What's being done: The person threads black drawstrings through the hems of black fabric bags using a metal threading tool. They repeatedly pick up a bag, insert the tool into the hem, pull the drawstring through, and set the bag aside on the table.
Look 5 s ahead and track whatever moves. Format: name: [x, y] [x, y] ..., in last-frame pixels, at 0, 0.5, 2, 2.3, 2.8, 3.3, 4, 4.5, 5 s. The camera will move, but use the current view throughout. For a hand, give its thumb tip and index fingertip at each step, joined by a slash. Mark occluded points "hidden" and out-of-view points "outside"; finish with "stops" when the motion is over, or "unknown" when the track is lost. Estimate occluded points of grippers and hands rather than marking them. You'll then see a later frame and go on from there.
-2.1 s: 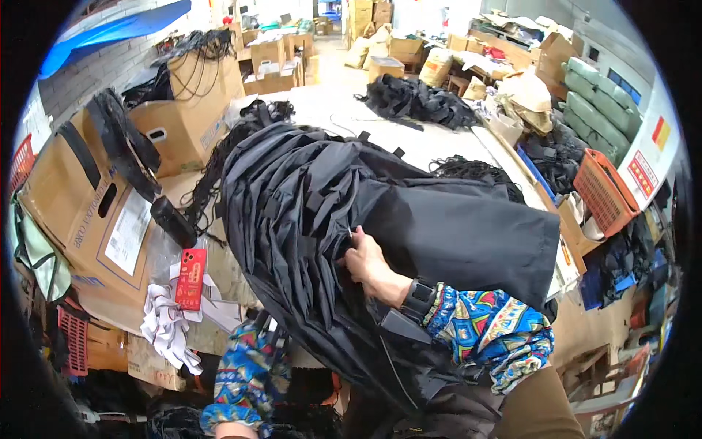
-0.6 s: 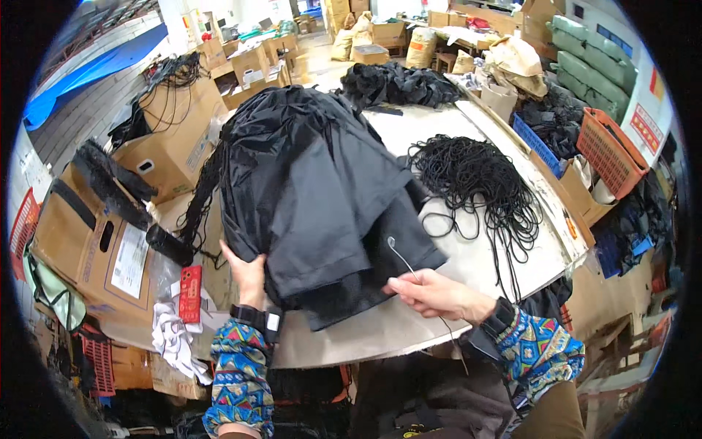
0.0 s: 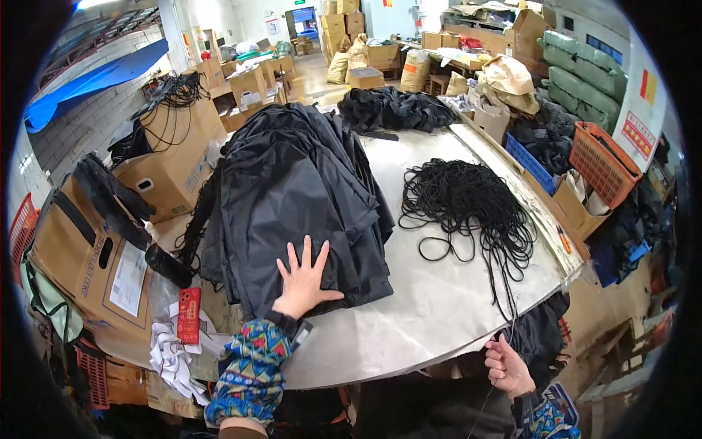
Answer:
stack of black fabric bags: [294, 209] [308, 179] [286, 198] stops
metal threading tool: [496, 375] [606, 381] [577, 375] [546, 368] [541, 277] [542, 274] [540, 306] [499, 380] [484, 388]
black drawstring: hidden hidden [499, 300] [509, 312] [526, 288] [525, 314] [448, 265] [482, 336] [485, 327]
left hand: [341, 297]/[325, 244] [317, 252]/[315, 207] [481, 361]/[485, 343] [506, 347]/[505, 354] [467, 329]/[467, 330] [455, 313]/[455, 306] unknown
right hand: [505, 335]/[490, 346] [601, 384]/[603, 372] [574, 386]/[567, 381] [535, 366]/[533, 355] [541, 276]/[536, 274] [551, 267]/[545, 270] [539, 315]/[532, 307] [501, 381]/[489, 372] [487, 395]/[476, 388]

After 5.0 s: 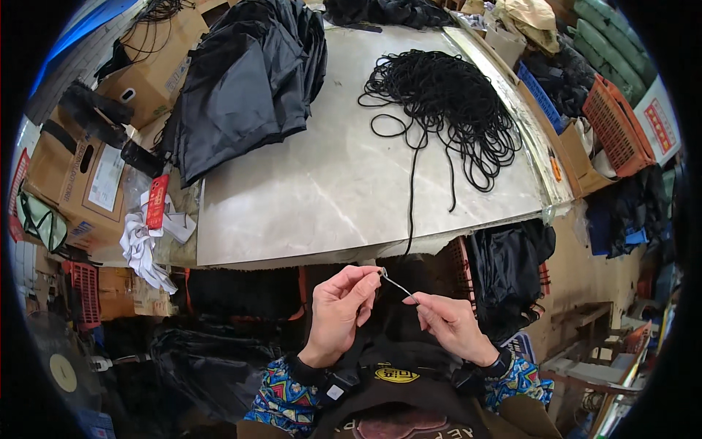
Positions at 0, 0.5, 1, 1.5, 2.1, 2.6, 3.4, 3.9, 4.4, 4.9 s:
metal threading tool: [419, 301] [416, 290] [415, 284] [418, 289] [426, 296] [393, 345] [573, 256] [447, 268] [431, 266] [406, 243]
black drawstring: [411, 209] [406, 196] [406, 194] [407, 198] [405, 206] [358, 201] [504, 195] [479, 222] [478, 215] [479, 212]
black fabric bag: hidden hidden hidden hidden hidden [212, 100] [313, 113] [367, 178] [361, 163] [362, 161]
left hand: [371, 277]/[378, 271] [366, 265]/[374, 259] [365, 268]/[367, 247] [369, 274]/[365, 247] [372, 271]/[367, 248] [397, 205]/[397, 196] [351, 185]/[353, 175] [364, 290]/[367, 293] [375, 257]/[373, 250] [374, 232]/[379, 240]
right hand: [421, 310]/[409, 298] [416, 298]/[404, 283] [418, 294]/[408, 278] [421, 298]/[410, 281] [421, 300]/[403, 282] [365, 353]/[351, 341] [583, 228]/[572, 229] [449, 272]/[444, 274] [431, 268]/[426, 270] [389, 260]/[400, 243]

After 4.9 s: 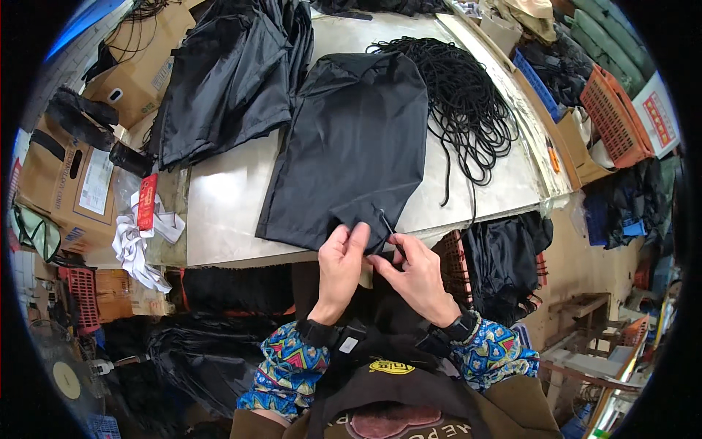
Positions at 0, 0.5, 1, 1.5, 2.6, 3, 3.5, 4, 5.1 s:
metal threading tool: [397, 239] [402, 231] [401, 259] [401, 265] [302, 198] [291, 186] [531, 163] [604, 285] [430, 238]
black drawstring: [474, 209] [475, 204] [473, 205] [469, 203] [433, 186] [437, 198] [551, 152] [488, 267] [428, 227]
black fabric bag: [351, 154] [351, 154] [349, 150] [344, 150] [346, 147] [362, 142] [397, 133] [335, 140] [365, 134]
left hand: [363, 229]/[370, 237] [363, 234]/[374, 236] [366, 230]/[372, 233] [359, 244]/[366, 244] [420, 289]/[418, 292] [356, 212]/[360, 233] [391, 232]/[403, 213] [268, 229]/[275, 220] [382, 221]/[385, 234]
right hand: [380, 257]/[391, 239] [403, 245]/[401, 230] [404, 270]/[402, 260] [377, 262]/[374, 257] [402, 251]/[398, 245] [404, 257]/[401, 248] [537, 162]/[516, 146] [612, 264]/[613, 254] [404, 238]/[402, 241]

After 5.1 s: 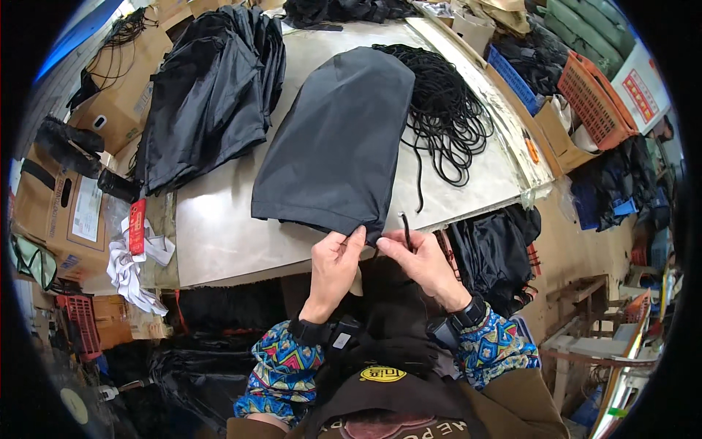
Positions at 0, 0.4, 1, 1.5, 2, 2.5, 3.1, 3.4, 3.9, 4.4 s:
metal threading tool: [410, 241] [398, 247] [407, 236] [392, 257] [379, 253] [366, 257] [364, 255] [339, 200] [463, 137] hidden
black drawstring: [407, 230] [395, 238] [383, 242] [383, 238] [374, 240] [353, 251] [376, 270] [395, 270] [458, 142] [499, 202]
black fabric bag: [338, 145] [338, 145] [334, 142] [334, 142] [336, 144] [299, 132] [333, 143] [404, 159] [433, 128] [426, 120]
left hand: [360, 229]/[365, 241] [371, 237]/[368, 235] [351, 232]/[361, 237] [354, 232]/[362, 232] [348, 239]/[356, 238] [307, 230]/[312, 235] [300, 204]/[317, 229] [374, 246]/[377, 257] [405, 241]/[402, 235] [356, 190]/[370, 185]
right hand: [384, 244]/[383, 247] [378, 249]/[376, 240] [400, 242]/[391, 232] [399, 269]/[393, 250] [382, 267]/[373, 246] [406, 282]/[402, 268] [429, 294]/[423, 298] [411, 276]/[405, 286] [426, 173]/[432, 139] unknown

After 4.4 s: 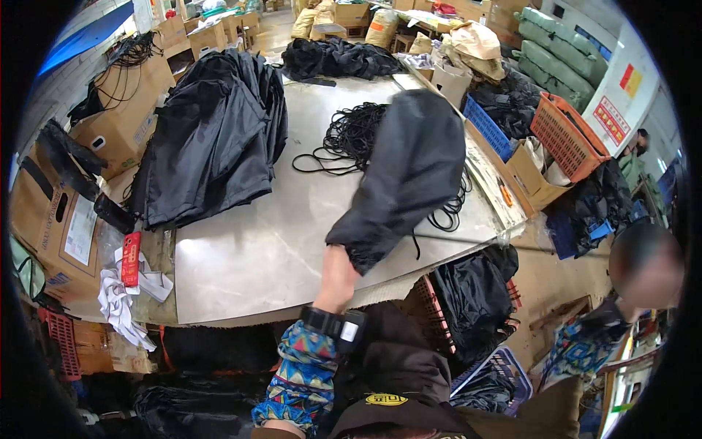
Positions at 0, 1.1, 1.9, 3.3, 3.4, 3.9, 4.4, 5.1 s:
metal threading tool: hidden [463, 280] [468, 280] [383, 322] [383, 322] [383, 324] [412, 363] [598, 291]
black drawstring: [472, 241] hidden [269, 269] stops
black fabric bag: [406, 178] [360, 187] [312, 174] [321, 174] [321, 174] [321, 174] [321, 174] [334, 166]
black drawstring: hidden hidden [401, 236] [354, 269] [354, 269] [356, 270] [367, 285] [517, 227]
left hand: [344, 241]/[357, 237] [287, 263]/[287, 237] [293, 240]/[288, 222] [349, 313]/[354, 312] [350, 315]/[355, 313] [359, 320]/[365, 311] [297, 277]/[303, 276] [373, 209]/[376, 217]
right hand: [658, 234]/[657, 220] [422, 256]/[419, 235] [404, 268]/[409, 266] [386, 323]/[376, 324] [386, 323]/[375, 324] [382, 324]/[373, 325] [379, 395]/[366, 386] [607, 265]/[606, 253]

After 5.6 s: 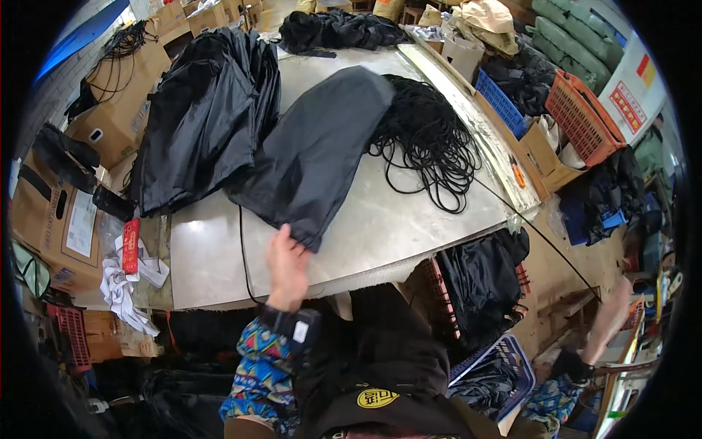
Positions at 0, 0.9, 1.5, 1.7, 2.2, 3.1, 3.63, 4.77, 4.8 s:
metal threading tool: [605, 313] [399, 276] [389, 280] [412, 295] [396, 271] [323, 224] [244, 105] [464, 246] [452, 238]
black drawstring: [244, 258] [268, 276] [268, 276] [268, 276] [268, 276] [268, 276] hidden hidden hidden
black fabric bag: [315, 159] [355, 183] [349, 179] [349, 180] [327, 170] [384, 174] [342, 128] [377, 196] [377, 196]
black drawstring: [537, 230] [426, 226] [426, 224] [427, 225] [425, 227] [408, 276] [388, 272] [465, 224] [451, 221]
left hand: [291, 221]/[300, 220] [355, 271]/[363, 278] [346, 263]/[354, 266] [353, 264]/[359, 268] [327, 252]/[334, 256] [385, 260]/[394, 269] [348, 235]/[341, 241] [314, 234]/[321, 231] [336, 224]/[335, 214]
right hand: [616, 286]/[619, 279] [392, 282]/[391, 269] [392, 287]/[388, 272] [401, 296]/[392, 283] [431, 285]/[424, 271] [416, 280]/[415, 280] [411, 249]/[412, 234] [462, 235]/[447, 243] [450, 231]/[434, 237]

